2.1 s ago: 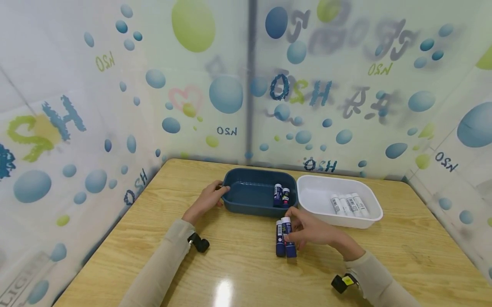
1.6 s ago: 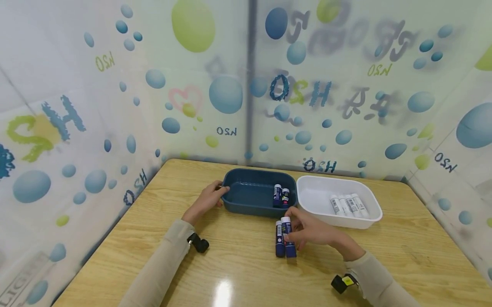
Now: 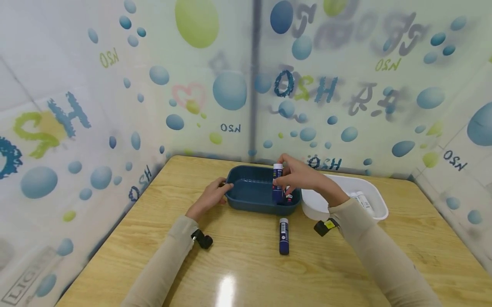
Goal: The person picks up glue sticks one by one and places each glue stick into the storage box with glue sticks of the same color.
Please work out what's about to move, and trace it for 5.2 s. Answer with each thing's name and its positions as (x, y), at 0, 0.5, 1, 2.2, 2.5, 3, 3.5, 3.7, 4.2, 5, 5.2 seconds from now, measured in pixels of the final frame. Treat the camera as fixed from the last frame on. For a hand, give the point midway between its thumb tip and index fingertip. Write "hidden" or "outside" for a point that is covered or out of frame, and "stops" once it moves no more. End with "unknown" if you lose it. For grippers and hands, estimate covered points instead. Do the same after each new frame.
blue glue stick with white end: (278, 182) (275, 181) (273, 187) (273, 193) stops
right hand: (271, 175) (268, 175) (267, 181) (268, 190) (267, 192) (264, 182) (272, 198) (274, 207) (279, 224) (277, 228) (276, 229)

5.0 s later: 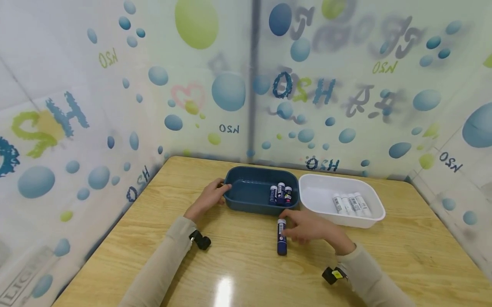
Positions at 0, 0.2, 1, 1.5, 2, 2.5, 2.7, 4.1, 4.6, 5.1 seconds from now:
blue glue stick with white end: (282, 237) (281, 237) (281, 240) (281, 242) (281, 243) (280, 243) (280, 243) (282, 241) (281, 233) (273, 215)
right hand: (275, 228) (274, 229) (274, 232) (273, 234) (273, 234) (271, 234) (271, 234) (273, 231) (273, 223) (265, 206)

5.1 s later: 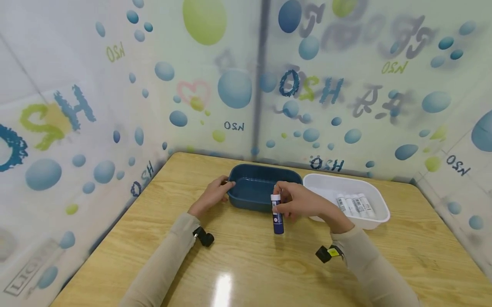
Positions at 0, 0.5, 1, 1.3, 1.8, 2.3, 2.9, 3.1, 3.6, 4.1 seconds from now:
blue glue stick with white end: (277, 214) (275, 197) (274, 195) (275, 190) (275, 183) (276, 176) (277, 172) (276, 172) (269, 178) hidden
right hand: (270, 205) (268, 189) (267, 186) (268, 180) (268, 174) (269, 169) (270, 166) (268, 165) (264, 171) unknown

